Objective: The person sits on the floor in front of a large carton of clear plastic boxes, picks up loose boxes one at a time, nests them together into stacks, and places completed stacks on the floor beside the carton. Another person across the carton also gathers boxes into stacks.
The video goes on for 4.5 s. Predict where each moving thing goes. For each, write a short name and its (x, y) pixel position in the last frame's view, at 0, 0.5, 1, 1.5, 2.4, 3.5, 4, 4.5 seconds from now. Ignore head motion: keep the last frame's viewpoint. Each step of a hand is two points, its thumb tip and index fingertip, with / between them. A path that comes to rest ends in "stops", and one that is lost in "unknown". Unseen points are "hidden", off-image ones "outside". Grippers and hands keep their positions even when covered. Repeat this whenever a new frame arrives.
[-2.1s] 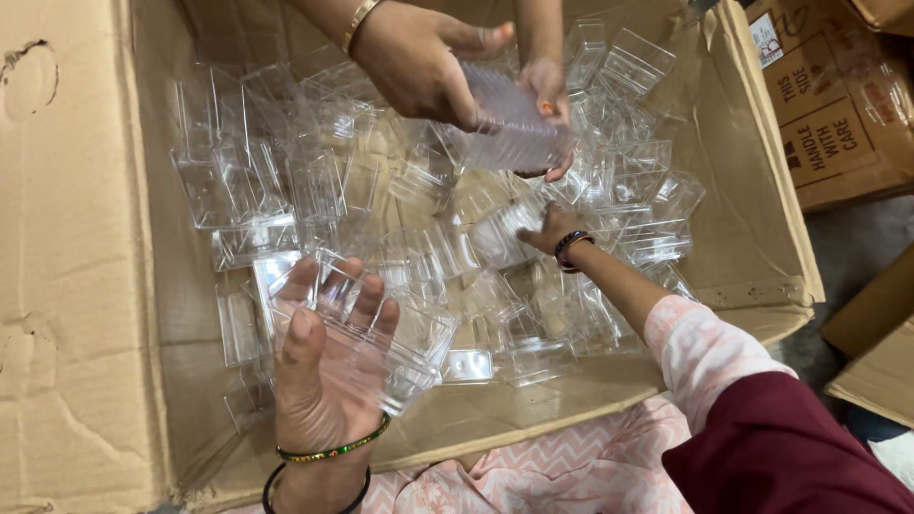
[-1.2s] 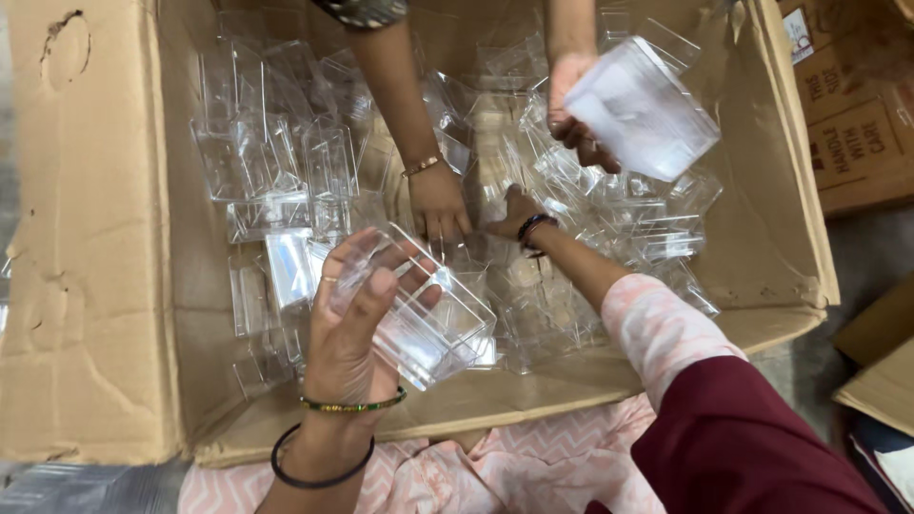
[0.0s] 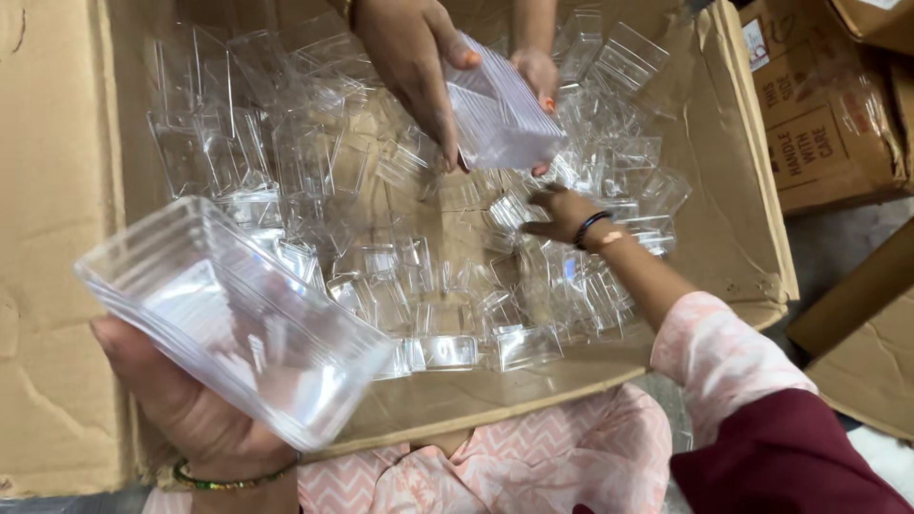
stack of nested clear plastic boxes: (236, 321) (225, 351) (141, 388) (155, 361) outside outside outside outside
clear plastic box: hidden hidden hidden (456, 269) (629, 486) hidden hidden hidden
left hand: (97, 339)/(197, 271) (94, 333)/(173, 257) (38, 334)/(110, 248) (24, 327)/(103, 234) (461, 496)/(432, 445) outside outside outside
right hand: (522, 234)/(526, 205) (530, 271)/(513, 238) (517, 262)/(515, 223) (475, 284)/(471, 223) outside/(649, 413) outside outside/(553, 477) outside

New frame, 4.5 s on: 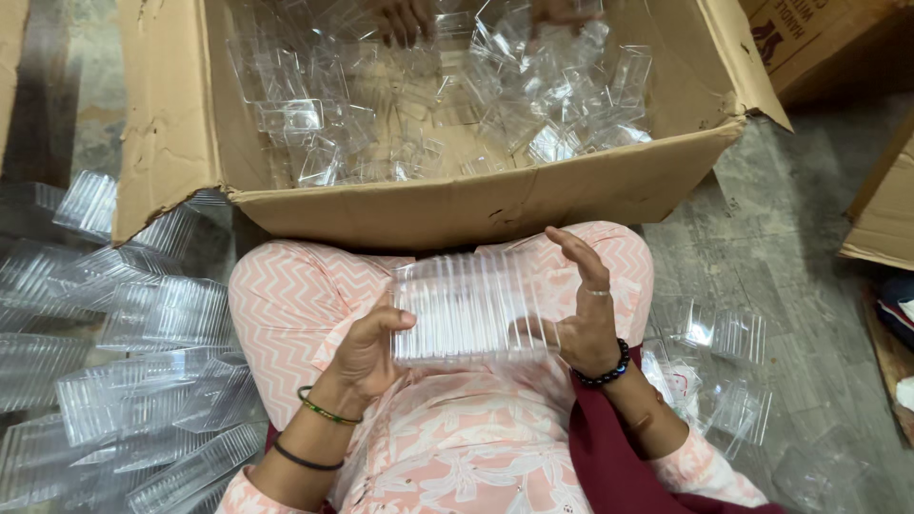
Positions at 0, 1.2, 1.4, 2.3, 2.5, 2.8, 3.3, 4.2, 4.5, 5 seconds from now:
stack of nested clear plastic boxes: (471, 306) (457, 309) (460, 317) (474, 305) (479, 297) (486, 271) (312, 402) hidden hidden hidden
left hand: (409, 319)/(433, 269) (414, 363)/(433, 286) (430, 371)/(438, 288) (443, 371)/(445, 288) (450, 363)/(446, 278) (471, 377)/(417, 239) (267, 486)/(258, 393) outside (156, 401)/(142, 379) (356, 131)/(353, 129)
right hand: (514, 333)/(562, 247) (544, 299)/(534, 276) (540, 295)/(528, 274) (506, 320)/(533, 254) (518, 313)/(542, 253) (516, 232)/(491, 228) (309, 404)/(288, 409) (425, 316)/(415, 308) (475, 310)/(462, 289) (418, 147)/(396, 144)

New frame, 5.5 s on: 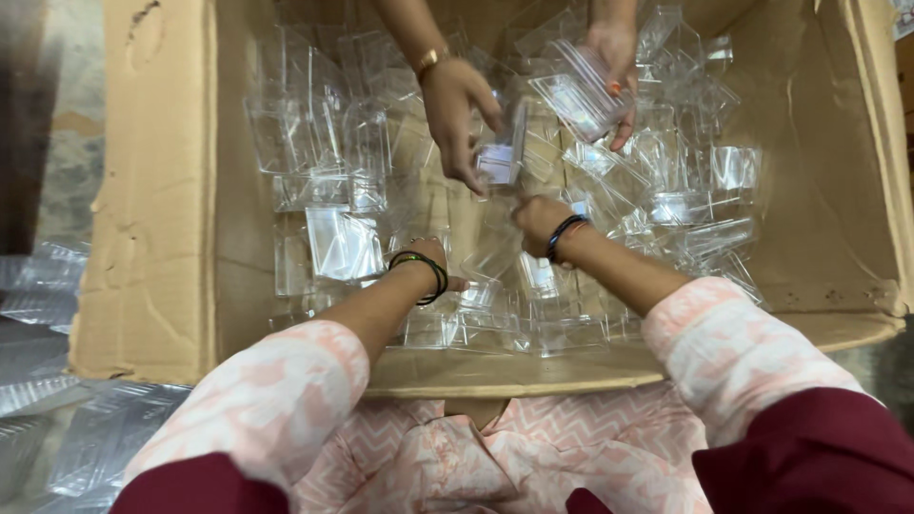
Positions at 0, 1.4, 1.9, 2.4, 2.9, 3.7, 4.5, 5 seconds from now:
stack of nested clear plastic boxes: hidden hidden (474, 176) (481, 256) (517, 236) (509, 245) (464, 313) (424, 255)
left hand: (464, 290)/(430, 258) (479, 339)/(492, 298) (483, 184)/(491, 149) (503, 224)/(495, 220) (490, 199)/(477, 231) (514, 227)/(503, 202) (474, 250)/(485, 227) (433, 200)/(419, 198)
right hand: (529, 236)/(522, 224) (600, 270)/(584, 215) (600, 278)/(581, 241) (586, 281)/(561, 252) (535, 251)/(564, 214) (540, 265)/(550, 276) (499, 251)/(488, 213) (484, 290)/(491, 250)

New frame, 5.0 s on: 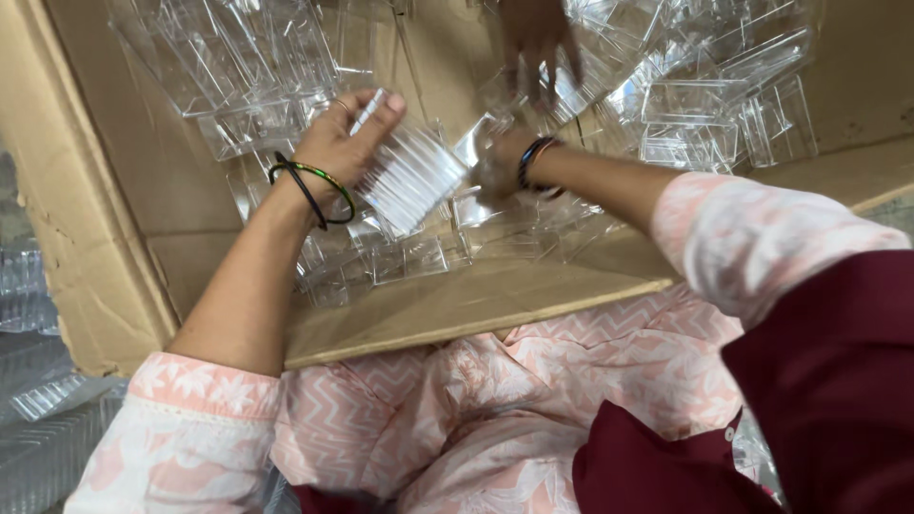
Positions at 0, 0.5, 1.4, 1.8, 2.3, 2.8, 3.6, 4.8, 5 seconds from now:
stack of nested clear plastic boxes: (407, 174) (432, 188) (122, 1) outside outside (334, 132) (370, 408) (512, 492) (534, 504)
clear plastic box: hidden hidden hidden hidden (419, 107) outside hidden hidden hidden
left hand: (397, 105)/(386, 106) (425, 122)/(411, 101) outside outside outside (284, 71)/outside (359, 458)/(287, 372) (479, 468)/(466, 398) (437, 493)/(488, 456)
right hand: (487, 198)/(486, 150) (427, 111)/(427, 118) (451, 148)/(452, 113) (412, 186)/(422, 178) (393, 77)/(421, 72) outside (430, 125)/(432, 108) (580, 513)/(566, 471) outside/(606, 488)

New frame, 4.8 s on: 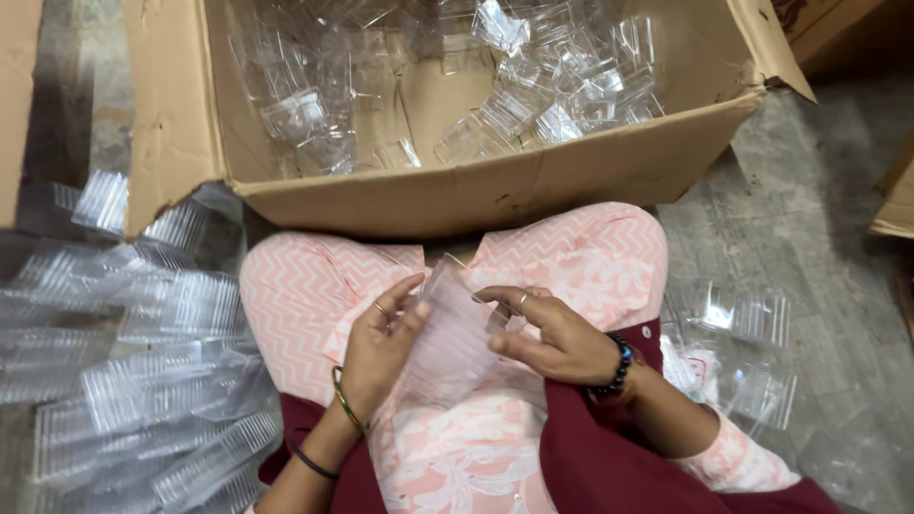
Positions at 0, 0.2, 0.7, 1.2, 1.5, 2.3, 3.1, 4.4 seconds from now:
stack of nested clear plastic boxes: (450, 336) (464, 329) (469, 300) (471, 307) (475, 304) (472, 299) (318, 321) (418, 291)
left hand: (423, 312)/(420, 278) (384, 301)/(431, 299) (440, 303)/(437, 264) (446, 306)/(444, 267) (448, 303)/(444, 267) (443, 326)/(441, 272) (277, 322)/(282, 292) (403, 329)/(353, 270)
right hand: (501, 335)/(491, 303) (521, 337)/(523, 317) (557, 336)/(543, 270) (549, 316)/(540, 273) (540, 318)/(540, 267) (504, 343)/(511, 262) (328, 145)/(306, 114) (531, 218)/(471, 162)

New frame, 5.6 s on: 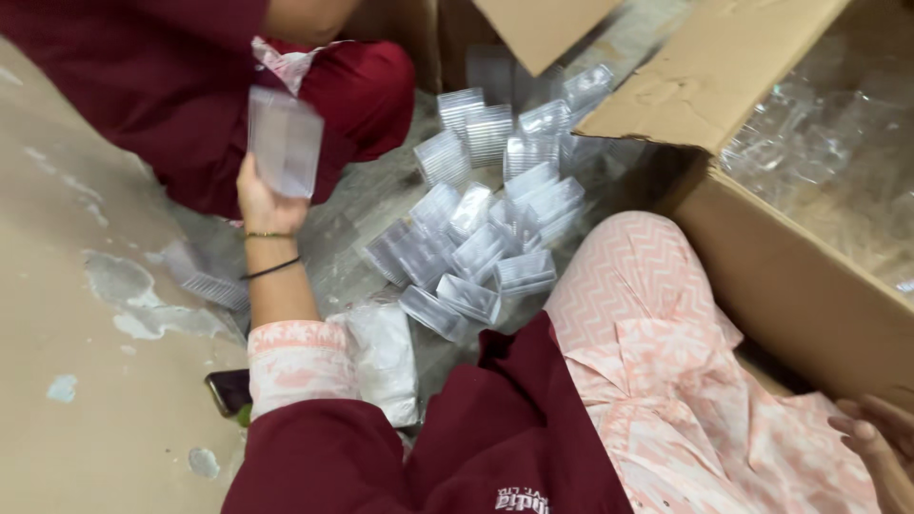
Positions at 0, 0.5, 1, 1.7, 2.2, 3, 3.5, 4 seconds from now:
stack of nested clear plastic boxes: (283, 140) (335, 256) hidden hidden hidden hidden hidden hidden
small stack of clear plastic boxes: hidden hidden hidden hidden hidden (801, 426) (752, 375) (881, 88)
left hand: (262, 151)/(284, 135) (330, 250)/(341, 248) (423, 151)/(411, 143) (760, 170)/(746, 133) (824, 176)/(796, 143) (758, 438)/(791, 375) (791, 400)/(794, 345) (906, 21)/(870, 44)
right hand: (858, 422)/(864, 400) (725, 385)/(732, 357) (789, 390)/(815, 373) (787, 170)/(819, 166) (860, 214)/(900, 187) (806, 453)/(832, 377) (721, 422)/(824, 366) (900, 287)/(909, 244)

